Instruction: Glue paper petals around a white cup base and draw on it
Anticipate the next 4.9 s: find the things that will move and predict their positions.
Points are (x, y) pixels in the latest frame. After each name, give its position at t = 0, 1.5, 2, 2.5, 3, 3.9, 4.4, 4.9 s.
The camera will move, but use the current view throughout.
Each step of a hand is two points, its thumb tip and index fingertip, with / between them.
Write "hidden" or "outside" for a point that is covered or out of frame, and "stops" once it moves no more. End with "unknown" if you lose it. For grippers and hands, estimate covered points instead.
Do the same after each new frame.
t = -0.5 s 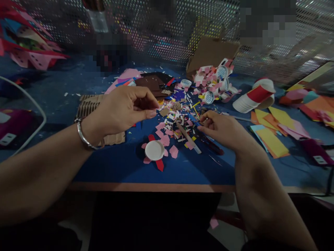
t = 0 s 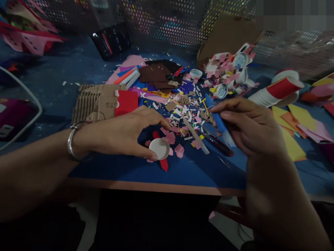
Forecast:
blue pen with clear end: (220, 123) (193, 154) (190, 156) (190, 155) (191, 153) (186, 133) (184, 138) (193, 131)
left hand: (157, 158)/(169, 132) (152, 156)/(163, 140) (152, 157)/(162, 141) (153, 157)/(163, 141) (154, 156)/(162, 141) (154, 155)/(160, 141) (153, 155)/(155, 143) (153, 154)/(158, 141)
right hand: (216, 115)/(210, 112) (171, 153)/(163, 154) (171, 156)/(164, 157) (172, 153)/(163, 156) (168, 149)/(167, 158) (164, 135)/(165, 142) (160, 141)/(164, 147) (172, 136)/(174, 144)

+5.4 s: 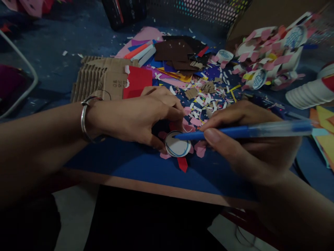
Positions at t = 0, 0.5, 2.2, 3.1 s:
blue pen with clear end: (241, 132) (235, 134) (246, 141) (247, 144)
right hand: (199, 131)/(203, 142) (197, 133)/(201, 144) (201, 140)/(200, 157) (205, 137)/(199, 150)

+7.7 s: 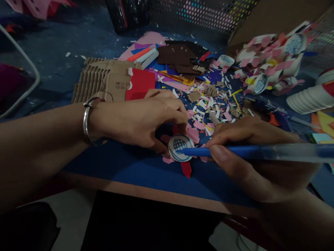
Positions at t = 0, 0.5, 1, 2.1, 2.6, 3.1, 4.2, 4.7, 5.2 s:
blue pen with clear end: (256, 152) (260, 148) (259, 155) (262, 144) (263, 145) (262, 151) (250, 155) (249, 148) (249, 147)
right hand: (208, 143)/(203, 156) (219, 138)/(213, 151) (212, 145)/(209, 161) (221, 134)/(220, 153) (219, 137)/(217, 149) (212, 137)/(205, 143) (199, 145)/(194, 160) (200, 138)/(195, 151) (202, 138)/(195, 153)

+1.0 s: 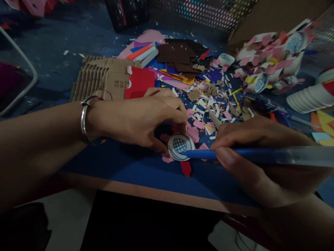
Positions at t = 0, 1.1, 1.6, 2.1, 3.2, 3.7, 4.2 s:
blue pen with clear end: (261, 155) (265, 143) (266, 145) (264, 151) (252, 155) (251, 148) (251, 147)
right hand: (213, 145)/(210, 161) (223, 133)/(221, 153) (220, 137)/(218, 149) (213, 137)/(206, 143) (200, 145)/(195, 160) (201, 138)/(195, 151) (203, 137)/(196, 153)

